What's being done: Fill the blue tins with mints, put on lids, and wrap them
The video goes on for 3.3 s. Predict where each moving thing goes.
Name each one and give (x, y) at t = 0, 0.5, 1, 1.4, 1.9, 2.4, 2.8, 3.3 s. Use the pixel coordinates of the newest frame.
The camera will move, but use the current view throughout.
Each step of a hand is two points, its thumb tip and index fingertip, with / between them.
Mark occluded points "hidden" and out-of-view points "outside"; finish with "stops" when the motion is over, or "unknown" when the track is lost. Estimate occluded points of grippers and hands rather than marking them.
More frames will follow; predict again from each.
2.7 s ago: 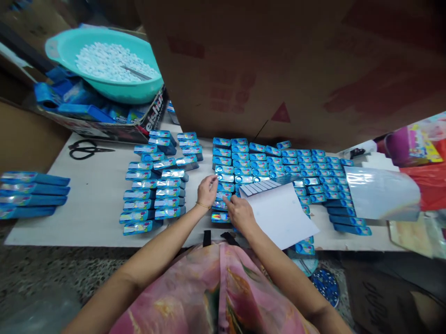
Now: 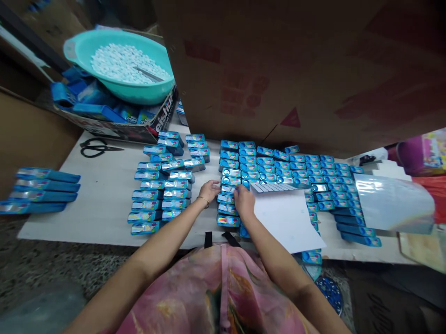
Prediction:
small label sticker: hidden hidden hidden (309, 190) (249, 187) (225, 181) (226, 180) (229, 180)
left hand: (221, 190)/(219, 182) (252, 178)/(255, 177) (271, 198)/(275, 182) (273, 196)/(276, 182) (240, 190)/(239, 182) (219, 179)/(217, 173) (221, 178)/(218, 173) (221, 171)/(221, 167)
right hand: (236, 191)/(236, 188) (273, 191)/(266, 180) (292, 188)/(287, 182) (311, 194)/(306, 194) (261, 187)/(258, 190) (235, 182)/(234, 183) (234, 180)/(234, 182) (240, 190)/(235, 179)

